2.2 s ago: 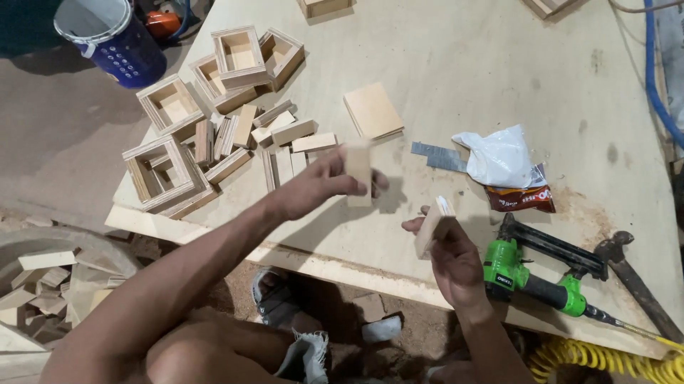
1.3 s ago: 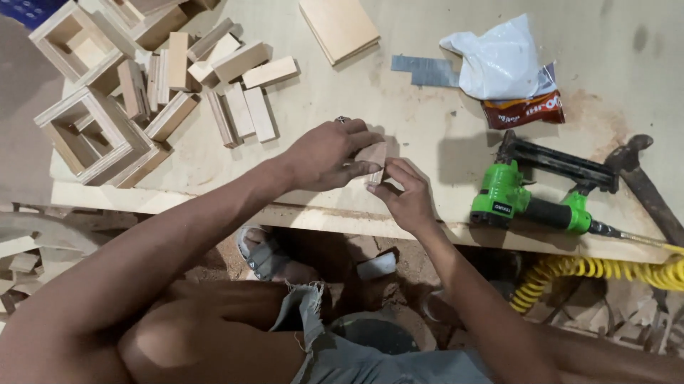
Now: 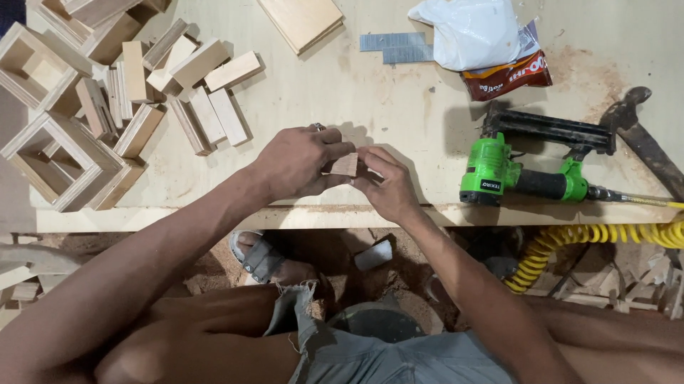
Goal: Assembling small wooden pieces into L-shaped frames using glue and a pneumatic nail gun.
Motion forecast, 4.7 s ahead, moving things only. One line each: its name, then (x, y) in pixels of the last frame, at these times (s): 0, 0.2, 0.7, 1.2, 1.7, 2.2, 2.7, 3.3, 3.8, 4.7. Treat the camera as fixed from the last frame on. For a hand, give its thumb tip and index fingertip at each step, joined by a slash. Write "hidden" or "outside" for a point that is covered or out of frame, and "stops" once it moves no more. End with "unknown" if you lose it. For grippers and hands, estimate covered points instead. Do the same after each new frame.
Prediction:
green pneumatic nail gun: (524, 167) (524, 167) (524, 167) (521, 162) (506, 152) (397, 149) (387, 146) (391, 132) (393, 138) (506, 158)
small plywood strip: (340, 164) (341, 164) (343, 163) (346, 161) (345, 164) hidden hidden hidden hidden (297, 178)
small plywood strip: (358, 171) (358, 171) (360, 170) hidden hidden hidden hidden hidden hidden (343, 149)
left hand: (350, 181)/(335, 166) (350, 179)/(336, 165) (349, 180)/(338, 166) (353, 178)/(342, 161) (352, 177)/(351, 152) (352, 160)/(334, 172) (352, 161)/(338, 171) (362, 165)/(345, 171) (361, 165)/(344, 171) (338, 155)/(324, 131)
right hand: (351, 179)/(348, 159) (352, 181)/(346, 160) (359, 181)/(354, 164) (528, 208)/(526, 139) (528, 196)/(520, 166) (456, 186)/(466, 173) (441, 182)/(448, 178) (445, 173)/(446, 162) (446, 179)/(452, 163) (512, 183)/(509, 129)

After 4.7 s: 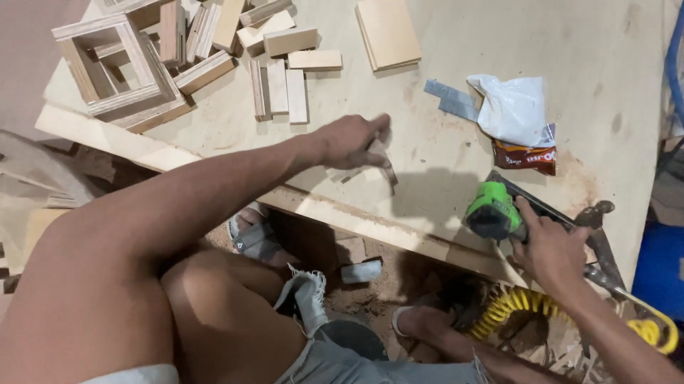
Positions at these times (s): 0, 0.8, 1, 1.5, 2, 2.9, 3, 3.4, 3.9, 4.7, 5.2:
green pneumatic nail gun: (515, 217) (504, 227) stops
white plastic glue bag: (512, 109) (493, 105) (499, 112) (554, 106) (511, 166) (495, 177) (510, 167) (558, 123) (547, 112) stops
small plywood strip: (355, 171) (340, 147) (340, 147) (340, 147) (340, 147) (340, 147) (340, 147) (340, 147) (340, 147) (334, 130) hidden
small plywood strip: (385, 163) (381, 154) (381, 154) (381, 154) (381, 154) (381, 154) (381, 154) (381, 154) (381, 154) (370, 142) (378, 123)
small plywood strip: (297, 96) (297, 96) (295, 93) (345, 111) (420, 138) (418, 129) (398, 107) (401, 101) (431, 108) (449, 153) (413, 172)
left hand: (391, 165)/(382, 141) (279, 102)/(288, 61) (303, 107)/(272, 79) (303, 106)/(292, 101) (401, 139)/(414, 124) (397, 140)/(404, 121) (389, 129)/(405, 101) (385, 107)/(410, 62) (402, 109)/(423, 84) (315, 134)/(347, 143) (393, 146)/(391, 113)
right hand: (511, 239)/(520, 195) (482, 100)/(510, 71) (487, 97)/(502, 96) (591, 68)/(576, 73) (491, 166)/(500, 143) (473, 170)/(499, 167) (490, 146)/(514, 140) (520, 121)/(553, 112) (442, 102)/(437, 88) (464, 155)/(451, 129) (404, 189)/(416, 163)

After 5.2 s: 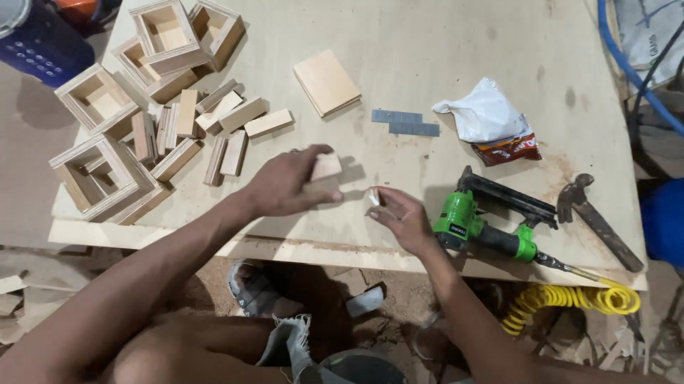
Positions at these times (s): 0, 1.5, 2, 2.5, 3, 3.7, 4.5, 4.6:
green pneumatic nail gun: (491, 223) (491, 223) (491, 223) (491, 223) (491, 223) (485, 211) (406, 178) (406, 177)
small plywood strip: (324, 166) (348, 199) (349, 198) (351, 199) stops
small plywood strip: (374, 199) (362, 208) (361, 207) (363, 207) hidden hidden hidden hidden
left hand: (334, 185)/(331, 156) (354, 215)/(356, 190) (354, 215)/(355, 190) (355, 214)/(356, 191) (359, 214)/(357, 192) (365, 214)/(356, 195) stops
right hand: (370, 217)/(374, 190) (357, 216)/(356, 192) (355, 215)/(354, 192) (356, 214)/(353, 193) (409, 199)/(408, 174) (491, 238)/(502, 223) (425, 209)/(440, 203) (425, 208)/(437, 202)

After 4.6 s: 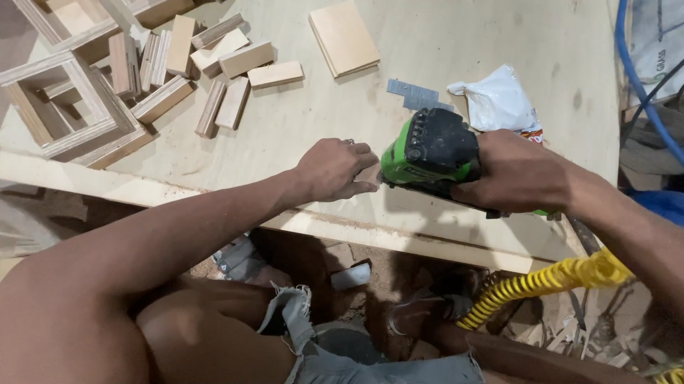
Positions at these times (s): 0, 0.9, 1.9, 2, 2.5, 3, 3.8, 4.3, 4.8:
green pneumatic nail gun: (438, 155) (478, 179) (493, 208) stops
white plastic glue bag: (498, 100) (498, 100) (476, 100) (483, 98) (522, 99) (455, 150) (464, 180) (460, 187) (466, 113)
small plywood strip: hidden hidden (327, 182) (326, 182) (374, 175) (385, 189) (387, 176) (385, 174) (328, 185)
small plywood strip: (369, 174) hidden hidden hidden hidden hidden hidden hidden (347, 180)
small plywood strip: hidden hidden (346, 145) (340, 143) (383, 114) (396, 126) (388, 105) (386, 100) (354, 146)
left hand: (379, 190)/(366, 169) (381, 176)/(383, 168) (319, 197)/(341, 128) (320, 191)/(340, 122) (369, 190)/(376, 98) (373, 205)/(385, 115) (381, 189)/(377, 101) (380, 190)/(375, 94) (331, 204)/(351, 128)
right hand: (454, 190)/(468, 186) (490, 206)/(492, 188) (466, 110)/(483, 75) (462, 107)/(476, 85) (561, 62)/(548, 64) (439, 148)/(454, 121) (446, 178)/(468, 157) (449, 177)/(462, 170) (374, 170)/(396, 119)

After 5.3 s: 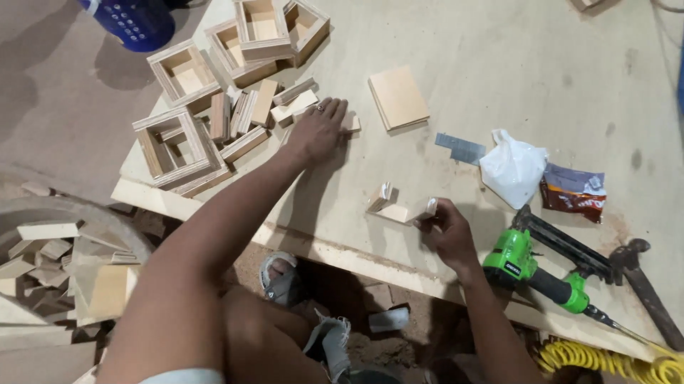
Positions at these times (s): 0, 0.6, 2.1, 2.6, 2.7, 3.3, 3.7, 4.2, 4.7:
small plywood strip: (424, 211) (433, 220) (417, 228) hidden hidden hidden hidden hidden hidden
small plywood strip: (342, 125) (381, 146) (417, 219) (420, 223) (420, 223) (421, 223) (419, 224) stops
left hand: (344, 139)/(343, 123) (373, 132)/(400, 139) (420, 243)/(418, 208) (425, 240)/(423, 219) (426, 240)/(421, 220) (424, 240)/(419, 221) (421, 239)/(420, 220) stops
right hand: (415, 225)/(424, 206) (429, 231)/(437, 213) (411, 238)/(417, 216) (408, 237)/(416, 217) (408, 237)/(416, 217) (409, 237)/(415, 217) (410, 239)/(416, 218) (412, 239)/(415, 218) (413, 244)/(423, 216)

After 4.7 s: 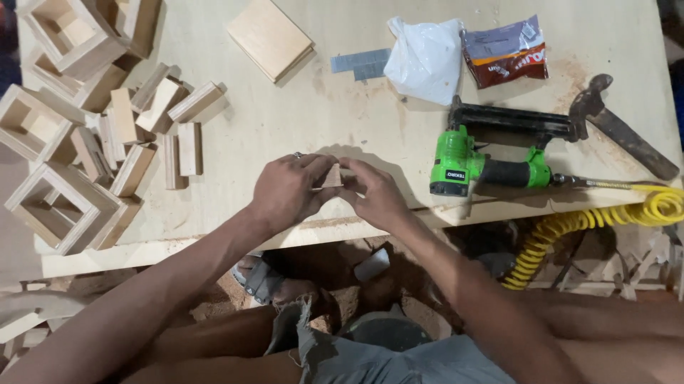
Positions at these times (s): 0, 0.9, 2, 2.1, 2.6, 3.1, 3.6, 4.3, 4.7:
green pneumatic nail gun: (492, 155) (483, 161) (391, 134) (390, 130) (432, 93) (479, 158) (485, 167) stops
small plywood strip: hidden hidden hidden hidden hidden (270, 177) (296, 172) (336, 182) (335, 192)
small plywood strip: hidden hidden hidden hidden hidden (287, 187) (274, 202) hidden hidden
small plywood strip: hidden hidden hidden hidden hidden (273, 151) (237, 192) hidden hidden
small plywood strip: (329, 176) (345, 171) (345, 172) (345, 171) (345, 170) (260, 167) (260, 162) (311, 181) (317, 195)
left hand: (339, 192)/(330, 171) (349, 188)/(331, 179) (341, 186)/(338, 184) (340, 186)/(342, 183) (348, 186)/(354, 154) (266, 116)/(251, 112) (208, 193)/(230, 148) (302, 185)/(302, 160) (318, 210)/(311, 176)
right hand: (342, 195)/(341, 162) (492, 205)/(491, 170) (415, 179)/(422, 169) (415, 178)/(419, 173) (449, 153)/(443, 134) (477, 194)/(475, 136) (317, 225)/(306, 185) (333, 197)/(322, 164) (327, 200)/(327, 174)

